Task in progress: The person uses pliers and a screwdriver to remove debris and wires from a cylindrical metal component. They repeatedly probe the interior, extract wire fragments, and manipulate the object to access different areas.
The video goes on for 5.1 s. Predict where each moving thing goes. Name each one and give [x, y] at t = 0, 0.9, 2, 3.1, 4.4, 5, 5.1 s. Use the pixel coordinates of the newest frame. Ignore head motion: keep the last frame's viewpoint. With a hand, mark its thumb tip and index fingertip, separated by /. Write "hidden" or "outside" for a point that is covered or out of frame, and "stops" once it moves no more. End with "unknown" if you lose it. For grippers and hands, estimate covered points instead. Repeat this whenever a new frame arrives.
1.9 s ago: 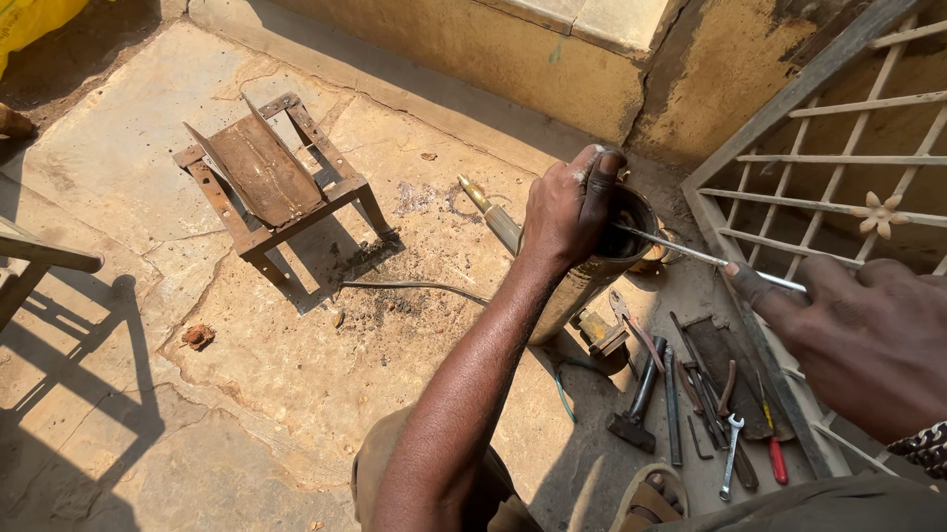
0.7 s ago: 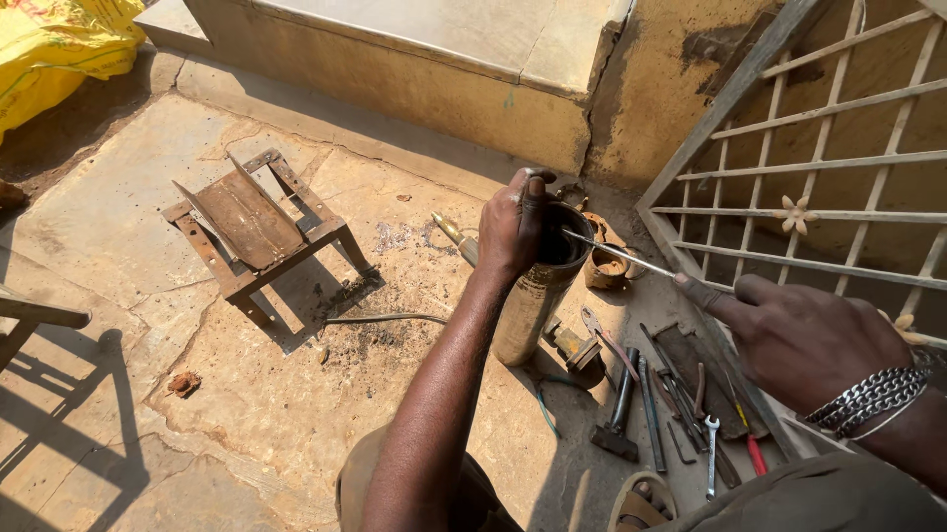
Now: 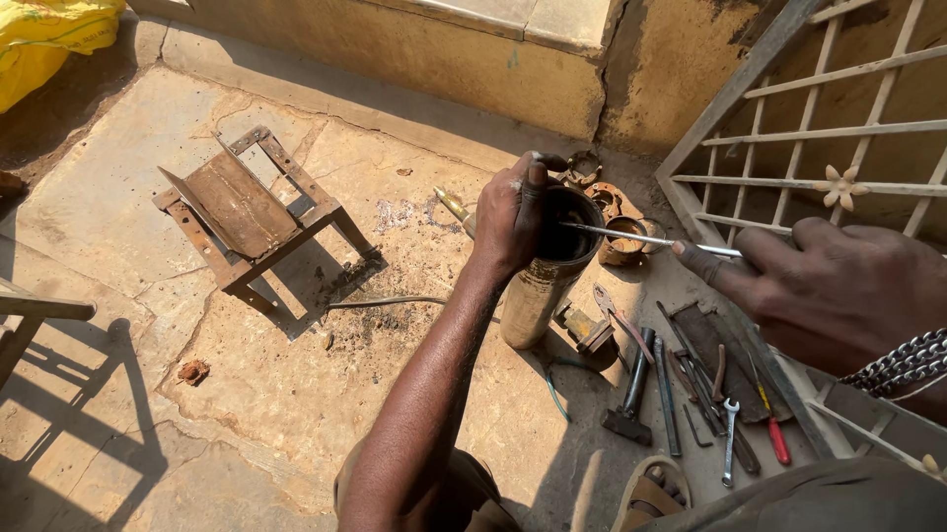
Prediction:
cylindrical metal pump housing with cable: [545, 278] [547, 268] [579, 290] [575, 295] [535, 307] [570, 337] [566, 333]
long green-handled screwdriver: [688, 247] [689, 252] [664, 264] hidden [674, 288] [673, 308] [647, 309]
left hand: [541, 162]/[560, 163] [547, 161]/[552, 161] [561, 225]/[552, 208] [608, 180]/[601, 177] [556, 177]/[553, 186] [577, 194]/[576, 198] [566, 187]/[568, 197]
right hand: [743, 281]/[699, 246] [789, 310]/[729, 267] [717, 320]/[680, 279] [733, 303]/[726, 263] [700, 329]/[664, 283] [723, 361]/[681, 319] [697, 363]/[661, 314]

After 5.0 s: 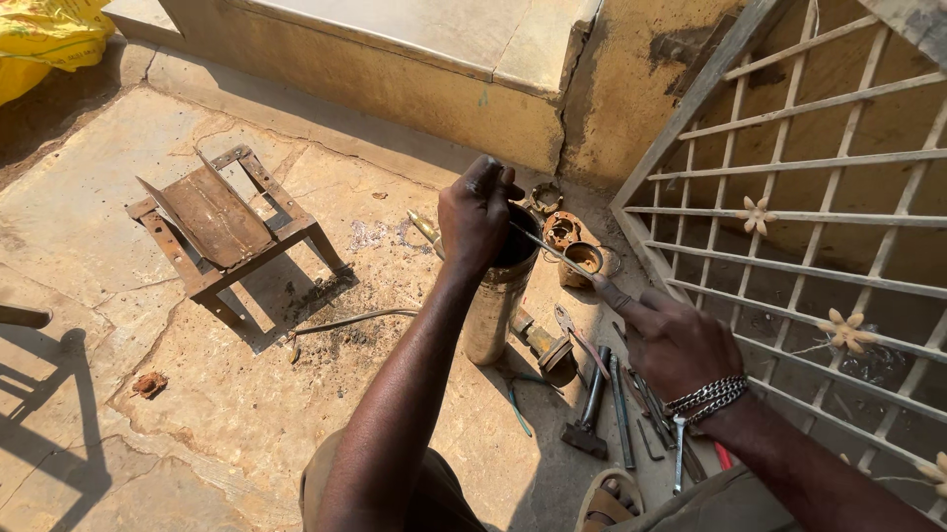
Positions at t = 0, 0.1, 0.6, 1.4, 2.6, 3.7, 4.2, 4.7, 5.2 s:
cylindrical metal pump housing with cable: [497, 293] [494, 290] [491, 268] [476, 261] [516, 253] [521, 249] [509, 247] [501, 239] [501, 237]
long green-handled screwdriver: [595, 278] [574, 280] [627, 263] [579, 252] [621, 235] [602, 251] [606, 251] [582, 255] [601, 245]
left hand: [508, 171]/[509, 177] [500, 165]/[502, 176] [478, 134]/[485, 135] [475, 184]/[488, 170] [452, 178]/[459, 136] [558, 247]/[527, 176] [523, 266]/[479, 169] [493, 251]/[478, 137] [519, 245]/[490, 175]
right hand: [638, 324]/[602, 288] [618, 329]/[586, 284] [660, 288]/[618, 262] [615, 286]/[577, 254] [644, 274]/[640, 243] [629, 288]/[621, 257] [633, 288]/[624, 256] [617, 290]/[604, 260] [628, 278]/[619, 245]

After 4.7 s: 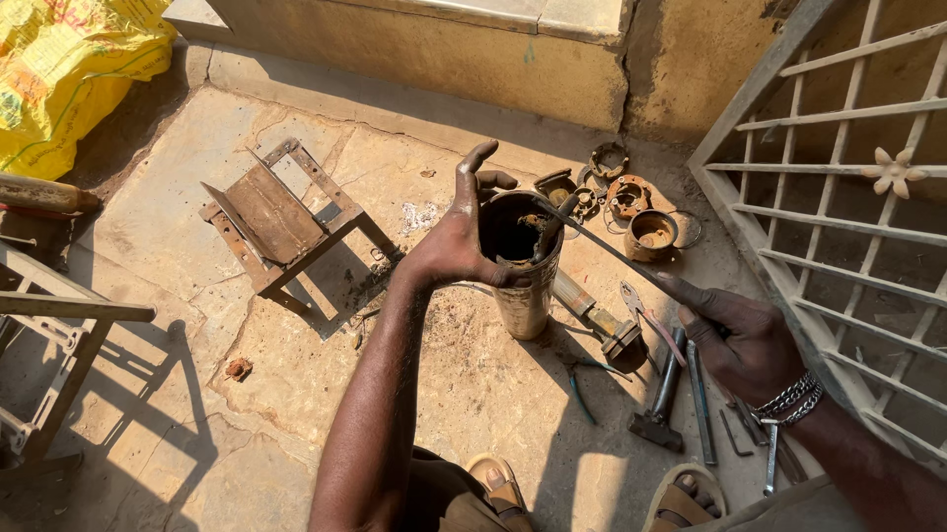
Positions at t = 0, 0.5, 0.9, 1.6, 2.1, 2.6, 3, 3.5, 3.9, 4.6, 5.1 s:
cylindrical metal pump housing with cable: [522, 272] [525, 266] [517, 273] [499, 283] [481, 293] [468, 271] [455, 267] [467, 280] [487, 290] [480, 304] [495, 283]
long green-handled screwdriver: [639, 270] [666, 259] [662, 262] [667, 229] [672, 219] [662, 237] [653, 241] [666, 234] [624, 262] [666, 264] [546, 364]
left hand: [519, 279]/[492, 134] [554, 266]/[512, 181] [552, 245]/[480, 165] [499, 252]/[481, 198] [483, 256]/[483, 192] [454, 189]/[487, 175] [438, 186]/[482, 178] [449, 190]/[488, 179] [459, 197]/[466, 167] [476, 212]/[485, 198] [488, 212]/[493, 186]
right hand: [688, 316]/[668, 278] [703, 300]/[690, 258] [702, 311]/[687, 269] [713, 265]/[676, 243] [684, 263]/[655, 235] [635, 290]/[676, 274] [585, 288]/[607, 259] [641, 298]/[616, 255] [634, 347]/[599, 292] [638, 318]/[637, 313] [556, 355]/[552, 341]

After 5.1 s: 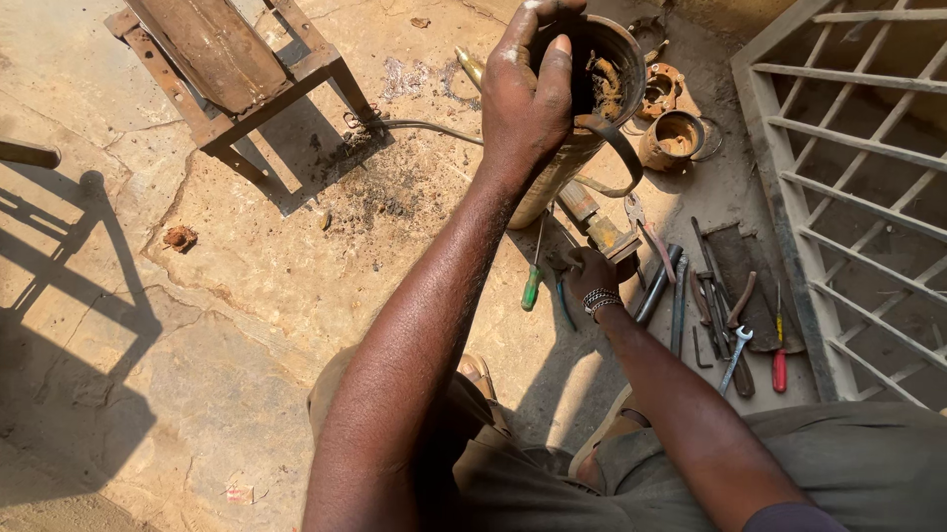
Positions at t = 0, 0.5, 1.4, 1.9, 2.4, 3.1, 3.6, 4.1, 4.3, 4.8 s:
cylindrical metal pump housing with cable: [562, 148] [580, 108] [551, 155] [538, 161] [512, 173] [552, 155] [540, 167] [528, 159] [540, 150] [550, 160]
pink-handled combination pliers: [650, 236] [652, 228] [735, 55] [626, 41] [629, 67] [697, 56] [626, 67] [659, 90] [667, 94] [654, 61]
left hand: [558, 45]/[574, 4] [561, 57]/outside [532, 84]/[526, 8] [520, 89]/[503, 14] [494, 74]/[486, 16] [525, 42]/[537, 28] [518, 54]/[529, 41] [506, 42]/[514, 30] [525, 45]/[534, 32] [528, 53]/[539, 38]
right hand: [565, 254]/[563, 237] [650, 245]/[664, 209] [803, 80]/[781, 40] [699, 30]/outside [723, 64]/[694, 8] [791, 91]/[737, 45] [690, 49]/outside [719, 137]/[692, 101] [700, 147]/[685, 145] [721, 51]/outside

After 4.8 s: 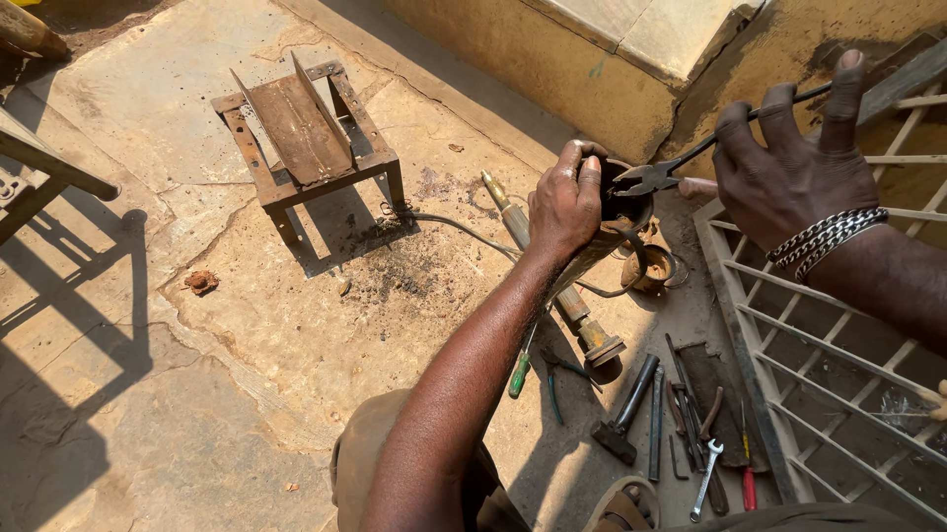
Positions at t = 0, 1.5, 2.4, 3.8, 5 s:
cylindrical metal pump housing with cable: [596, 239] [616, 225] [597, 237] stops
long green-handled screwdriver: [525, 355] [525, 355] [608, 318] [737, 256] [748, 248]
pink-handled combination pliers: [692, 173] [639, 341] [632, 334] stops
left hand: [593, 159]/[598, 152] [629, 187]/[611, 174] [619, 166]/[608, 168] [593, 130]/[606, 147] [619, 143]/[619, 143]
right hand: [734, 176]/[751, 135] [635, 347]/[654, 319] [618, 347]/[635, 347] [845, 307]/[787, 267] [831, 295]/[791, 252]

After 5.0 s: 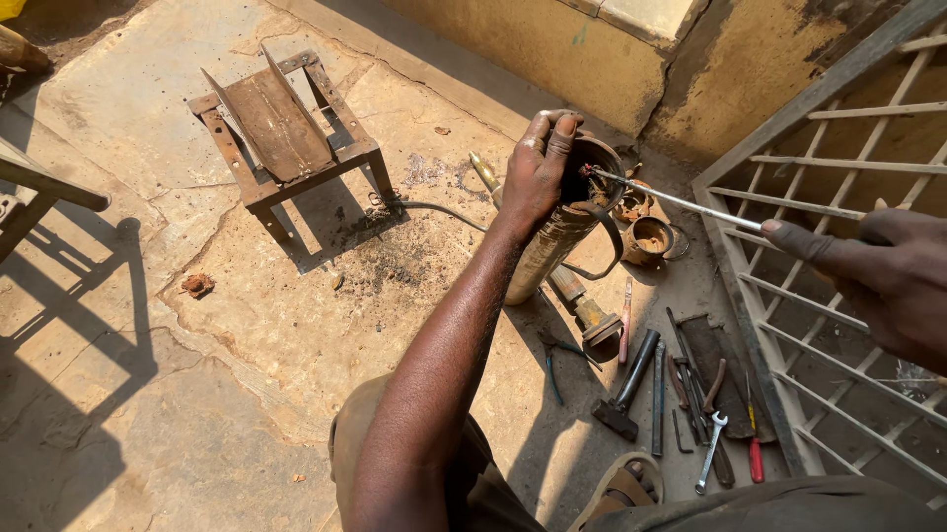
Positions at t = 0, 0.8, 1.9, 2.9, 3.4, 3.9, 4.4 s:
cylindrical metal pump housing with cable: [559, 226] [547, 222] [558, 215] [559, 197] [550, 214] [588, 226] [588, 209]
long green-handled screwdriver: [732, 220] [735, 202] [724, 200] [672, 237] [697, 199] [733, 238] [710, 245]
left hand: [572, 119]/[577, 119] [591, 230]/[564, 137] [596, 225]/[578, 137] [584, 216]/[585, 132] [587, 155]/[566, 122] [616, 156]/[589, 140] [580, 112]/[566, 92]
right hand: [808, 271]/[763, 227] [809, 237]/[757, 208] [810, 242]/[760, 205] [695, 296]/[694, 245] [703, 262]/[725, 217] [756, 307]/[765, 260] [734, 299]/[738, 262]

